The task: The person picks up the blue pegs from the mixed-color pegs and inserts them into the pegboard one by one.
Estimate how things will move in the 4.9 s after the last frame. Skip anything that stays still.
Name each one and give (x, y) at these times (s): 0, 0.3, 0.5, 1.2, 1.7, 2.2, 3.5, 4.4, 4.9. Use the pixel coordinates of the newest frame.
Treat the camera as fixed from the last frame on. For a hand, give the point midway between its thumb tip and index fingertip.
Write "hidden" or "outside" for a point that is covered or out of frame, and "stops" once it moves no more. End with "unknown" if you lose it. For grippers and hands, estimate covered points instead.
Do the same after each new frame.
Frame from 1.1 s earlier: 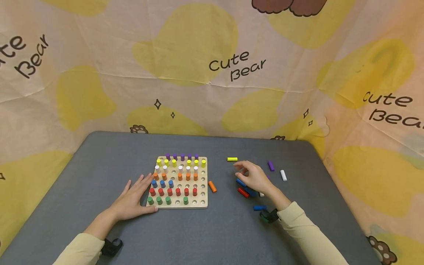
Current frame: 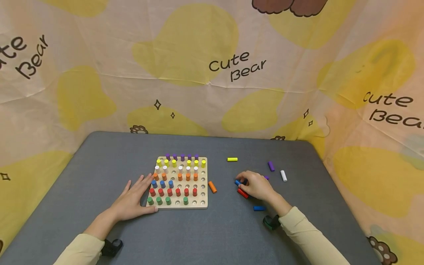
blue peg: (239, 183) (238, 183) (238, 183) (237, 181) (231, 179) (219, 175) (191, 176) (180, 180) (179, 181)
right hand: (235, 184) (235, 185) (234, 185) (233, 181) (227, 179) (215, 176) (186, 177) (177, 181) (176, 182)

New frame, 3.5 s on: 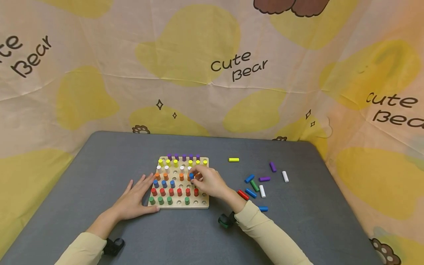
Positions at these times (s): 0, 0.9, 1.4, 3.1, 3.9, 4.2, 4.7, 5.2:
blue peg: (192, 177) (182, 181) stops
right hand: (187, 178) (178, 181) (177, 182) (179, 182) (193, 180) (202, 181) (221, 177) (236, 178)

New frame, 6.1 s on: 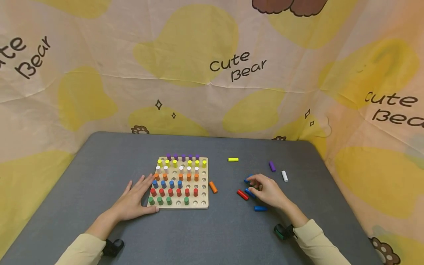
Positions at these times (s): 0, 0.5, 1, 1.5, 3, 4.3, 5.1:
blue peg: (249, 193) (248, 191) (248, 191) (249, 191) (232, 178) (207, 174) (192, 179)
right hand: (246, 186) (247, 190) (245, 191) (246, 193) (228, 179) (202, 176) (188, 180)

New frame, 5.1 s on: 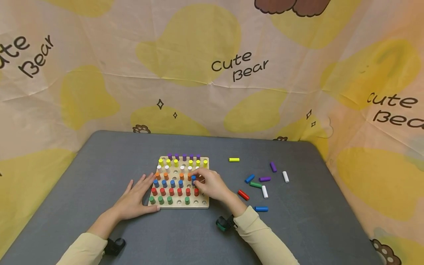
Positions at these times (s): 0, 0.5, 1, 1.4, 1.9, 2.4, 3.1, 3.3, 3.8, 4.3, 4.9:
right hand: (189, 179) (186, 181) (185, 182) (184, 183) (184, 183) (188, 180) (205, 181) (210, 184) (222, 189) (242, 192) (255, 201)

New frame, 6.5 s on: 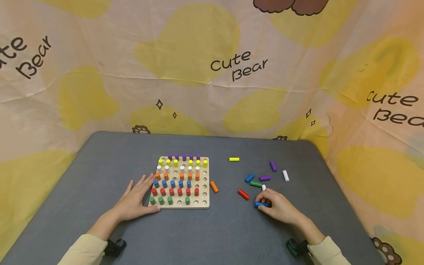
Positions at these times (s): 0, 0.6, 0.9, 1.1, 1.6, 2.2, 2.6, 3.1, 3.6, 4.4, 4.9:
blue peg: (261, 205) (251, 196) (238, 191) (232, 188) (217, 180) (209, 177) (203, 178) (199, 179) (198, 181) stops
right hand: (256, 206) (244, 199) (232, 193) (227, 190) (213, 181) (205, 178) (199, 179) (195, 181) stops

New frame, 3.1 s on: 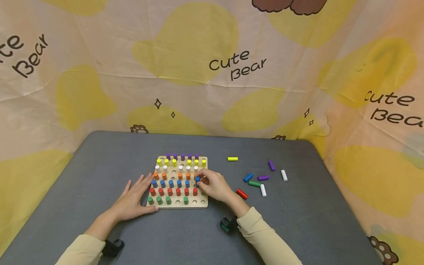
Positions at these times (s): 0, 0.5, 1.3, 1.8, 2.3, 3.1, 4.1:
right hand: (193, 180) (192, 181) (192, 183) (192, 183) (195, 183) (222, 177) (243, 174)

